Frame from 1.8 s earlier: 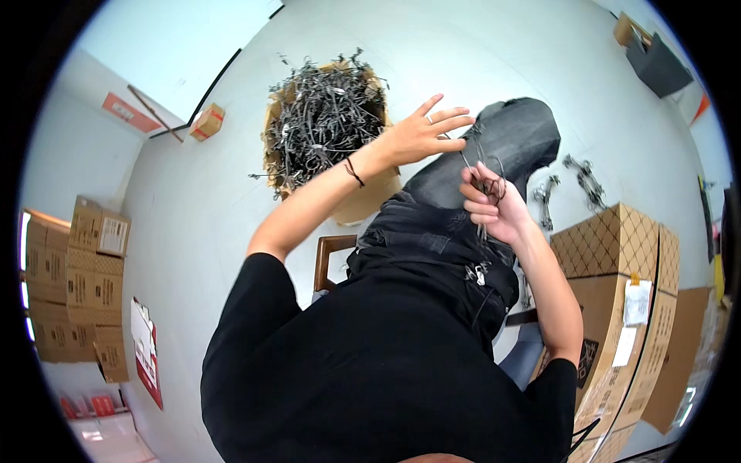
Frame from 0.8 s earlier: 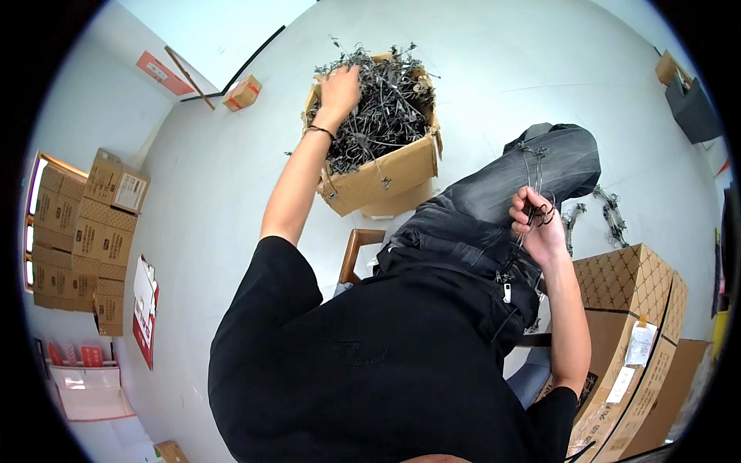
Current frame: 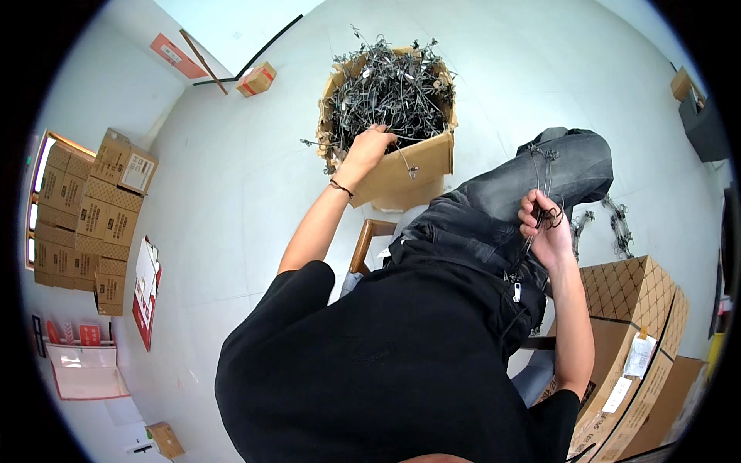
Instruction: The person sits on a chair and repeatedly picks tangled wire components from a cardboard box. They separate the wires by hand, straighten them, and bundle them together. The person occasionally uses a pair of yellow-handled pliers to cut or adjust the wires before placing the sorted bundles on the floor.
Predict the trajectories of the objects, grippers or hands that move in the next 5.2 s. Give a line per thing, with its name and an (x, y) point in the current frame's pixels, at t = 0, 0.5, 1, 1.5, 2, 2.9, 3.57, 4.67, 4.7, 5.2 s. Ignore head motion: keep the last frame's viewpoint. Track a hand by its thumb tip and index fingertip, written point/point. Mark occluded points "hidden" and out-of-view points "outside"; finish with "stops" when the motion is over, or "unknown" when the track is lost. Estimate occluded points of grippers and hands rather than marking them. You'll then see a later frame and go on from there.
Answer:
bundle of metal clip hangers: (542, 215) (543, 216) (542, 213) (542, 217) (541, 216) (542, 218) (536, 211) (562, 211) stops
metal clip hanger: hidden hidden hidden hidden hidden hidden (406, 71) (423, 46) (425, 53) (423, 26)
left hand: (382, 142)/(391, 139) (390, 152)/(402, 141) (403, 147)/(407, 147) (313, 101)/(327, 108) (287, 103)/(301, 116) (330, 55)/(334, 66) (403, 70)/(400, 66) (398, 43)/(396, 47) (400, 53)/(398, 57) (390, 29)/(392, 37)
right hand: (543, 191)/(534, 199) (544, 192)/(536, 200) (542, 190)/(534, 198) (543, 194)/(534, 203) (544, 193)/(535, 201) (541, 197)/(531, 205) (536, 194)/(528, 206) (559, 198)/(553, 203) stops

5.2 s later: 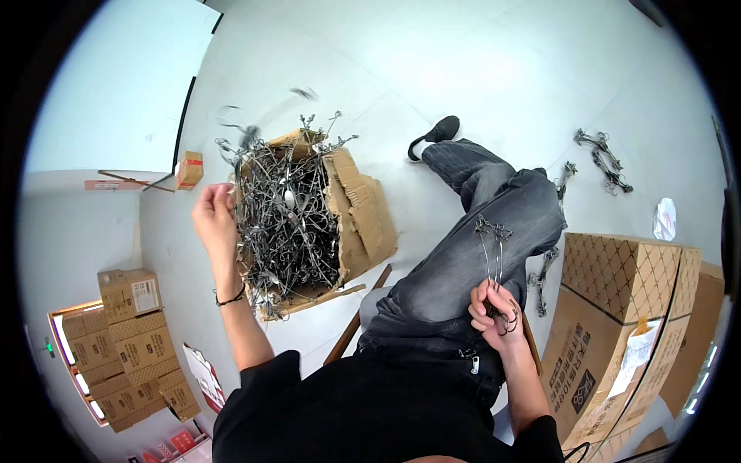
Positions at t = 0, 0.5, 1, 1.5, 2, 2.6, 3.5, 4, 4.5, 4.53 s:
bundle of metal clip hangers: (494, 307) (524, 296) (543, 298) (538, 296) (529, 295) (535, 296) (522, 302) stops
metal clip hanger: (250, 139) (431, 147) (521, 305) hidden hidden hidden hidden hidden hidden hidden
metal clip hanger: hidden hidden hidden (286, 204) (457, 262) hidden hidden hidden hidden hidden
metal clip hanger: hidden hidden hidden hidden hidden hidden (298, 166) (284, 181) (304, 185) (316, 178)
left hand: (220, 184)/(230, 187) (376, 227)/(384, 225) (482, 318)/(479, 311) (292, 220)/(292, 223) (434, 220)/(455, 221) (392, 200)/(397, 183) (281, 185)/(280, 175) (279, 211)/(280, 201) (285, 197)/(281, 184) (306, 193)/(302, 182)
right hand: (494, 287)/(485, 298) (522, 278)/(509, 270) (557, 269)/(549, 271) (548, 269)/(539, 274) (539, 273)/(525, 266) (546, 273)/(533, 280) (523, 276)/(519, 290) stops

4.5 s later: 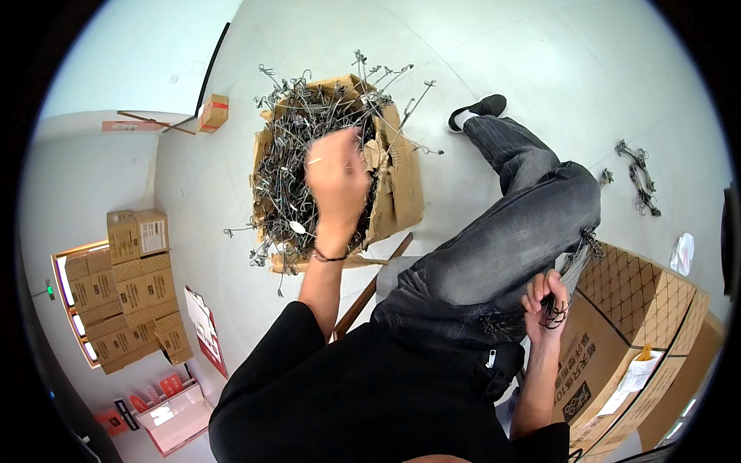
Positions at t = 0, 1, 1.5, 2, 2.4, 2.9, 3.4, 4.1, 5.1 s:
bundle of metal clip hangers: (551, 304) (541, 308) (547, 302) (584, 308) (598, 299) (596, 301) (574, 289) (569, 293) (564, 296)
metal clip hanger: (359, 127) (324, 155) (540, 278) hidden hidden hidden hidden hidden hidden
metal clip hanger: hidden (448, 162) (448, 162) (448, 162) (441, 161) (471, 119) (554, 275) hidden hidden
left hand: (344, 143)/(342, 129) (312, 165)/(326, 169) (512, 287)/(515, 286) (455, 166)/(462, 171) (449, 185)/(443, 192) (471, 158)/(472, 163) (533, 297)/(533, 291) (306, 102)/(296, 101) (380, 80)/(381, 75)
right hand: (554, 275)/(549, 291) (544, 276)/(539, 293) (559, 275)/(541, 249) (600, 286)/(589, 293) (611, 284)/(608, 289) (611, 286)/(607, 280) (590, 281)/(582, 252) (585, 268)/(577, 273) (577, 270)/(569, 273)

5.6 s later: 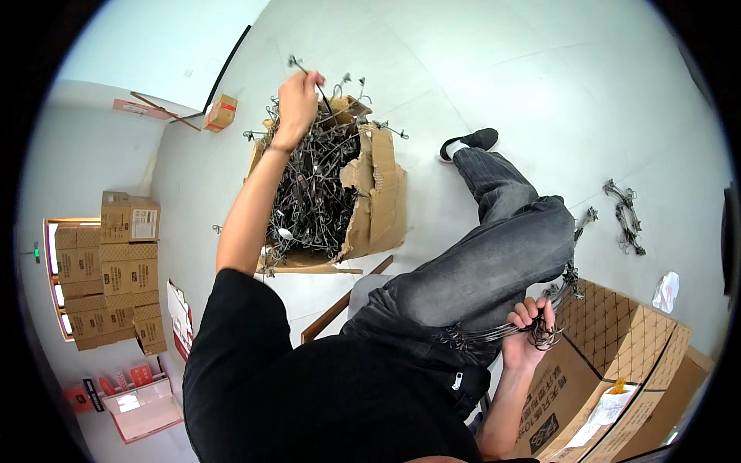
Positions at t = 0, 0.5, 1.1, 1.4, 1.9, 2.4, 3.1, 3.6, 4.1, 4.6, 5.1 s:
bundle of metal clip hangers: (535, 325) (531, 321) (529, 322) (528, 324) (526, 326) stops
metal clip hanger: (325, 102) (304, 141) (313, 155) (305, 150) (281, 141) (297, 164) (304, 170) (213, 156) (284, 161) (357, 167) (321, 176)
left hand: (315, 74)/(319, 81) (252, 131)/(263, 134) (258, 148)/(268, 154) (265, 130)/(276, 139) (237, 100)/(254, 107) (251, 138)/(265, 143) (255, 141)/(258, 146) (161, 131)/(163, 146) (233, 124)/(245, 134) (331, 131)/(343, 144) (260, 153)/(278, 160)
right hand: (552, 304)/(543, 307) (546, 300)/(537, 302) (544, 298)/(535, 301) (545, 300)/(535, 303) (542, 301)/(533, 306) (539, 302)/(528, 306) stops

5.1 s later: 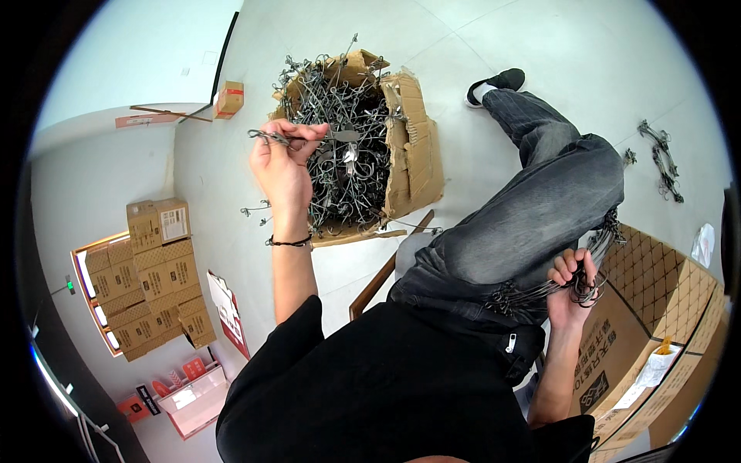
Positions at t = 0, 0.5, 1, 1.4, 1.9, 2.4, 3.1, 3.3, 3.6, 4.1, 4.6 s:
metal clip hanger: (345, 137) (359, 140) (344, 139) (350, 127) (516, 216) hidden hidden hidden hidden hidden hidden
metal clip hanger: hidden hidden hidden hidden hidden hidden (311, 189) (333, 190) (324, 187) (274, 199) (326, 189)
left hand: (271, 126)/(293, 128) (302, 140)/(322, 139) (330, 109)/(347, 113) (349, 66)/(364, 71) (548, 130)/(544, 162) (506, 195)/(497, 194) (290, 184)/(303, 185) (325, 185)/(335, 184) (305, 187)/(315, 188) (262, 194)/(280, 191) (313, 171)/(341, 190)
right hand: (589, 253)/(580, 260) (590, 254)/(582, 258) (590, 254)/(582, 258) (591, 253)/(582, 259) (590, 255)/(568, 248) (594, 254)/(584, 261) (598, 252)/(590, 258) (594, 253)/(586, 256) (594, 252)/(586, 256) (592, 250)/(583, 257) (592, 257)/(581, 261)

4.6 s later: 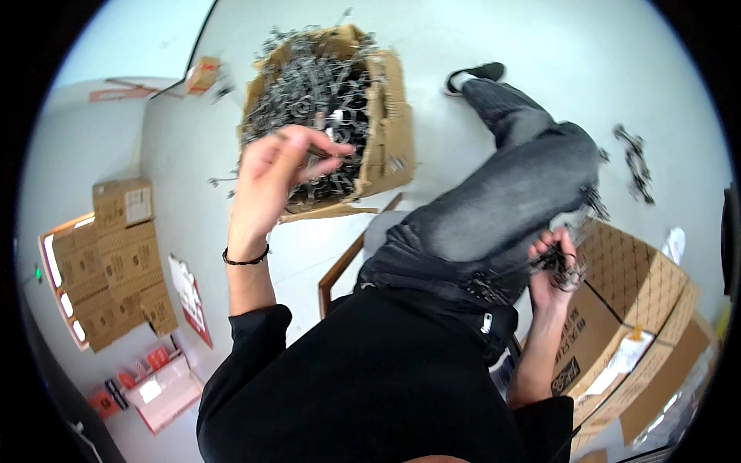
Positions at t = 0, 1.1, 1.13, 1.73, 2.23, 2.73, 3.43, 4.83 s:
bundle of metal clip hangers: (557, 262) (558, 257) (558, 257) (549, 254) (548, 254) (549, 256) (544, 255) (572, 249)
metal clip hanger: hidden (318, 125) (318, 125) (311, 115) (295, 129) (307, 138) (219, 116) hidden
left hand: (300, 128)/(326, 150) (344, 148)/(338, 146) (345, 146)/(338, 145) (318, 120)/(304, 124) (304, 139)/(298, 140) (335, 159)/(336, 139) (213, 126)/(224, 110) (398, 150)/(418, 114)
right hand: (568, 237)/(557, 241) (569, 239)/(567, 227) (568, 239)/(566, 228) (559, 236)/(558, 229) (557, 236)/(556, 230) (557, 236)/(556, 229) (555, 236)/(552, 228) (591, 233)/(584, 233)

